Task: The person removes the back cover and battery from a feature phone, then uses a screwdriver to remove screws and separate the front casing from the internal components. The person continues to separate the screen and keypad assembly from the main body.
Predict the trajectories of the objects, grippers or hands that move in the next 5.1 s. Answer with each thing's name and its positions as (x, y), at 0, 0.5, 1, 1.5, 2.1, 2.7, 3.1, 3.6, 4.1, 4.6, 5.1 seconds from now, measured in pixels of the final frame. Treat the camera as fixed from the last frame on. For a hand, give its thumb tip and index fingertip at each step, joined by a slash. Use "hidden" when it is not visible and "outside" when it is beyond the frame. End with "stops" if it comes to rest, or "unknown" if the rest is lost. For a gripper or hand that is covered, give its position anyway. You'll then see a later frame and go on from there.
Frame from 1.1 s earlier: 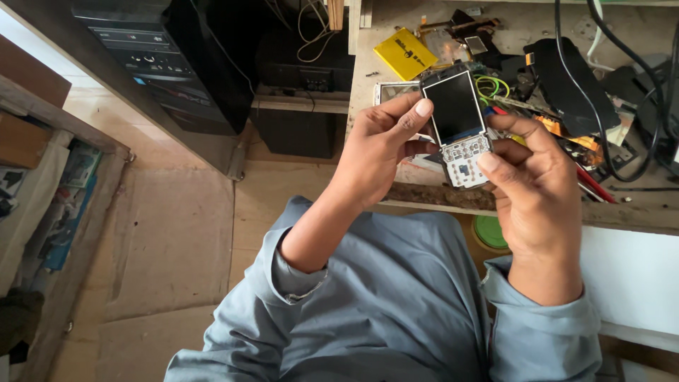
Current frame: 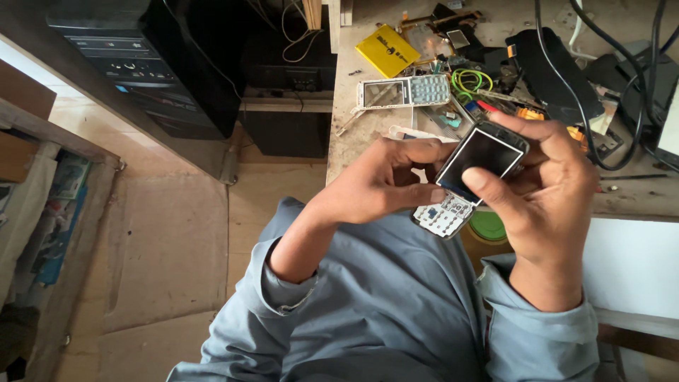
opened feature phone body with screen and keypad board: (470, 178) (470, 182) (471, 183) (470, 186) (472, 176) (467, 153) (463, 148) (464, 151) (464, 159) (461, 146) (457, 135)
left hand: (444, 200)/(468, 152) (443, 201)/(467, 153) (441, 200)/(466, 151) (440, 206)/(468, 157) (446, 196)/(468, 151) (444, 177)/(453, 124) (443, 173)/(448, 119) (440, 175)/(451, 122) (439, 182)/(455, 129) (441, 171)/(448, 117) (426, 166)/(429, 105)
right hand: (473, 168)/(499, 121) (589, 134)/(583, 138) (591, 137)/(582, 150) (447, 172)/(485, 146) (505, 157)/(512, 129) (521, 128)/(521, 120) (508, 127)/(511, 121) (517, 127)/(513, 118) (527, 128)/(522, 135) (498, 146)/(529, 145) (464, 185)/(481, 188)

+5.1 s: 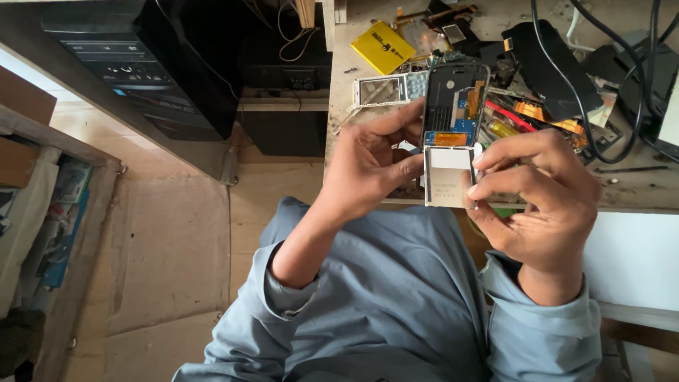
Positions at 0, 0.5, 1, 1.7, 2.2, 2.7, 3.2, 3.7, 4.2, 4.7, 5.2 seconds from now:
opened feature phone body with screen and keypad board: (453, 129) (455, 131) (464, 153) (453, 129) (453, 129) (444, 115) (443, 114) (460, 141) (461, 151) (446, 157) (440, 170)
left hand: (423, 162)/(425, 99) (428, 164)/(429, 101) (441, 186)/(447, 118) (428, 163)/(436, 99) (423, 157)/(434, 101) (420, 141)/(427, 97) (420, 143)/(425, 95) (427, 164)/(444, 120) (426, 170)/(444, 145) (433, 161)/(438, 157) (448, 172)/(429, 178)
right hand: (460, 181)/(477, 183) (456, 179)/(478, 162) (494, 133)/(536, 107) (479, 156)/(469, 144) (479, 153)/(465, 139) (470, 158)/(461, 129) (469, 153)/(455, 123) (486, 151)/(470, 130) (501, 145)/(479, 122) (485, 147)/(459, 129) (499, 138)/(484, 149)

